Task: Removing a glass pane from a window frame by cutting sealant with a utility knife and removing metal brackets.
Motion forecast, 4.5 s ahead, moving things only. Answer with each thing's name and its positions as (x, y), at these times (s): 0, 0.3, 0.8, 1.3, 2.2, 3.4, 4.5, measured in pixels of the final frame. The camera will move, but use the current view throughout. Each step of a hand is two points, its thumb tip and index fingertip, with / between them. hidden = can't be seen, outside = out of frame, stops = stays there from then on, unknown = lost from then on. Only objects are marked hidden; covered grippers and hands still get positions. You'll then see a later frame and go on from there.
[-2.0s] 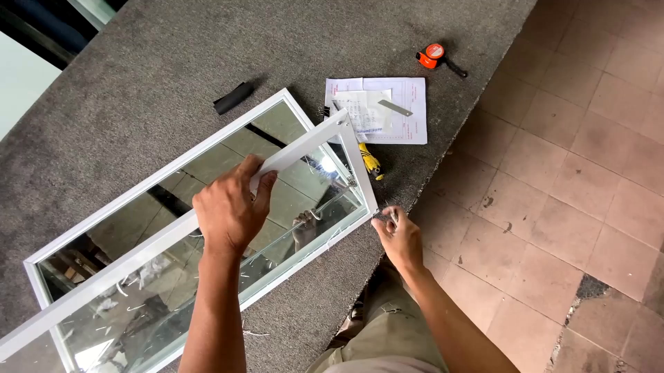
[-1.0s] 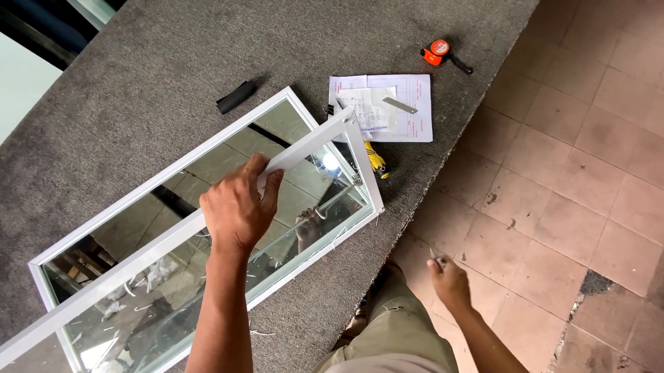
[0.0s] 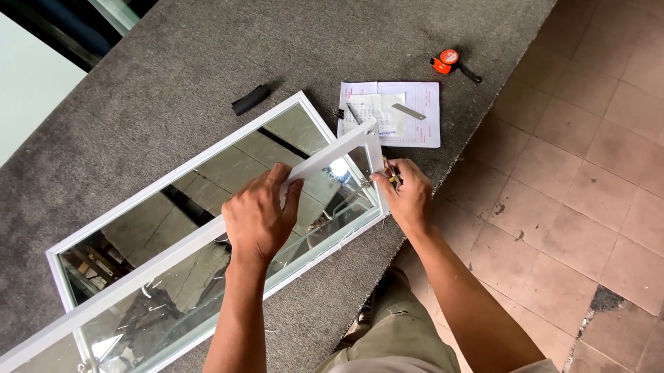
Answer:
white-framed glass window sash: (216, 282) (217, 278) (212, 283) (202, 278) (205, 275) (179, 295) (196, 285)
utility knife: (392, 176) (409, 187) (407, 221) (360, 288) (317, 326) (333, 140) (336, 138)
left hand: (297, 185)/(289, 181) (294, 184)/(286, 181) (295, 183)/(286, 179) (292, 172)/(280, 181) (290, 182)/(283, 176) (307, 309)/(311, 275) (280, 307)/(244, 304)
right hand: (376, 171)/(385, 168) (387, 180)/(390, 175) (391, 205)/(395, 203) (348, 273)/(336, 264) (322, 322)/(300, 305) (324, 148)/(320, 134) (329, 148)/(317, 132)

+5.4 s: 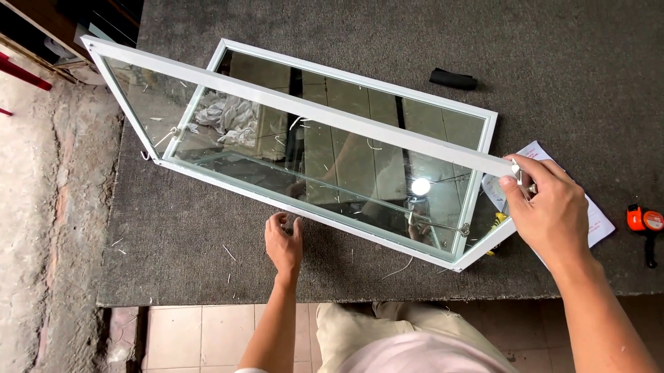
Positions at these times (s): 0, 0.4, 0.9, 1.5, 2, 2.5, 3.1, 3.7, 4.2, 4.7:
white-framed glass window sash: (309, 166) (306, 162) (311, 164) (303, 151) (320, 143) (335, 154) (316, 139) stops
utility knife: (521, 176) (523, 178) (519, 173) (478, 201) (279, 205) (298, 216) (259, 169) (179, 148) stops
left hand: (299, 218)/(285, 216) (296, 206)/(286, 212) (216, 144)/(206, 137) (247, 73)/(243, 61) (279, 78)/(281, 64) (289, 90)/(290, 78) (136, 165)/(121, 155) (150, 185)/(131, 172) stops
right hand: (508, 179)/(510, 159) (509, 180)/(509, 160) (504, 172)/(508, 156) (460, 192)/(473, 190) (276, 210)/(277, 207) (295, 221)/(294, 218) (259, 172)/(255, 168) (184, 150)/(178, 148) stops

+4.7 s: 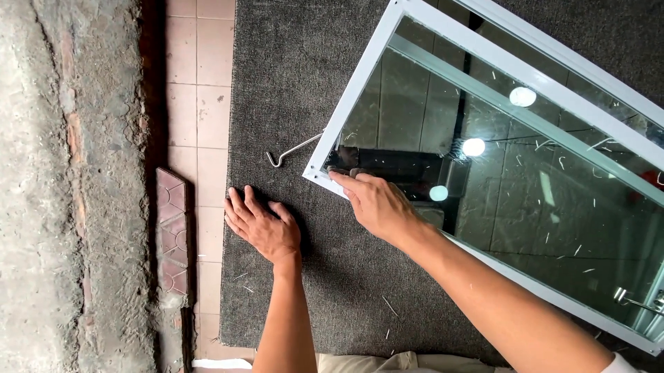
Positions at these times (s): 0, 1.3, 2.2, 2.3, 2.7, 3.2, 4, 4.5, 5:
utility knife: (337, 177) (343, 177) (489, 253) (505, 261) (558, 295) (581, 307) (523, 273) (502, 263) (482, 254)
left hand: (272, 204)/(249, 187) (272, 204)/(249, 187) (270, 203)/(251, 187) (271, 203)/(253, 188) (276, 207)/(256, 190) (250, 200)/(232, 190) (279, 207)/(265, 193) (281, 208)/(266, 192) (279, 206)/(258, 190)
right hand: (351, 193)/(332, 179) (357, 194)/(338, 179) (507, 268)/(484, 250) (526, 279)/(500, 259) (576, 311)/(549, 288) (600, 324)/(570, 300) (543, 289)/(510, 268) (523, 276)/(491, 258) (501, 268)/(472, 245)

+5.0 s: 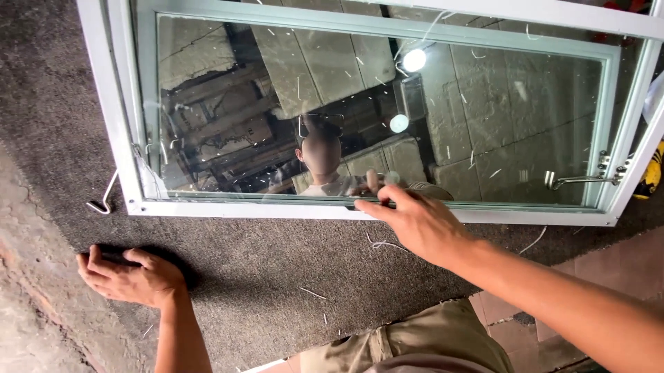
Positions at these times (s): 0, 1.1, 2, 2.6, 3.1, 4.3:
utility knife: (373, 205) (349, 200) (396, 198) (323, 189) (327, 189) (227, 190)
right hand: (401, 211)/(357, 202) (382, 207)/(335, 201) (405, 206)/(397, 198) (342, 196)/(313, 195) (355, 196)/(323, 197) (243, 188)/(225, 182)

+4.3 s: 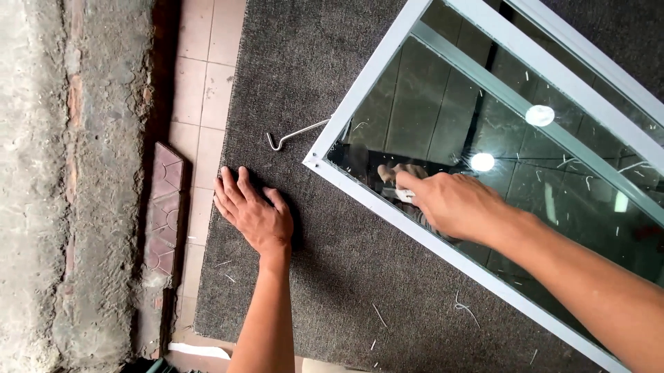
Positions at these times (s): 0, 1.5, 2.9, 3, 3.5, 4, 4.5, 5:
utility knife: (405, 195) (375, 176) (362, 184) (364, 184) (340, 171) (395, 175) (477, 234) (471, 245)
left hand: (267, 190)/(244, 168) (267, 191)/(243, 168) (268, 191)/(244, 169) (269, 191)/(245, 168) (267, 191)/(242, 168) (266, 186)/(250, 168) (312, 147)/(308, 150) (320, 170)/(328, 170)
right hand: (425, 202)/(402, 187) (396, 184)/(378, 171) (370, 195)/(355, 190) (373, 197)/(359, 191) (351, 186)/(342, 180) (408, 192)/(396, 175) (480, 249)/(478, 228) (476, 262)/(473, 241)

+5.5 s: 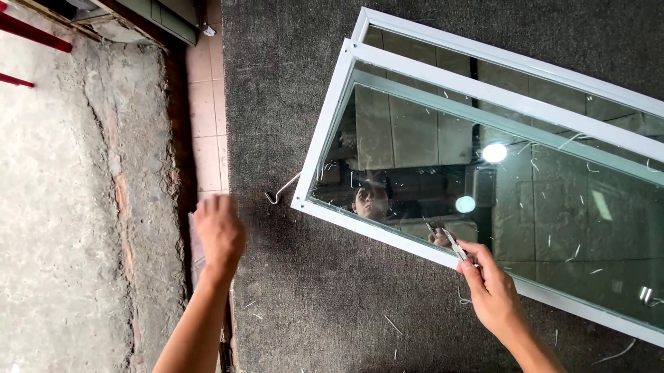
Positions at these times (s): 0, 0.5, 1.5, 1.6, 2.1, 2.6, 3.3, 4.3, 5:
utility knife: (459, 250) (448, 249) (469, 258) (469, 256) (455, 241) (446, 239) (407, 162) (356, 72) (330, 152)
left hand: (223, 221)/(234, 205) (307, 201)/(310, 197) (275, 100)/(287, 111) (226, 87)/(239, 81) (229, 113)/(236, 126) (299, 61)/(316, 68) (268, 157)/(257, 130) stops
right hand: (465, 265)/(459, 247) (457, 265)/(448, 248) (476, 273)/(467, 258) (477, 273)/(467, 259) (463, 255)/(452, 242) (456, 252)/(443, 242) (406, 167)/(405, 136) (357, 81)/(365, 57) (331, 168)/(335, 140)

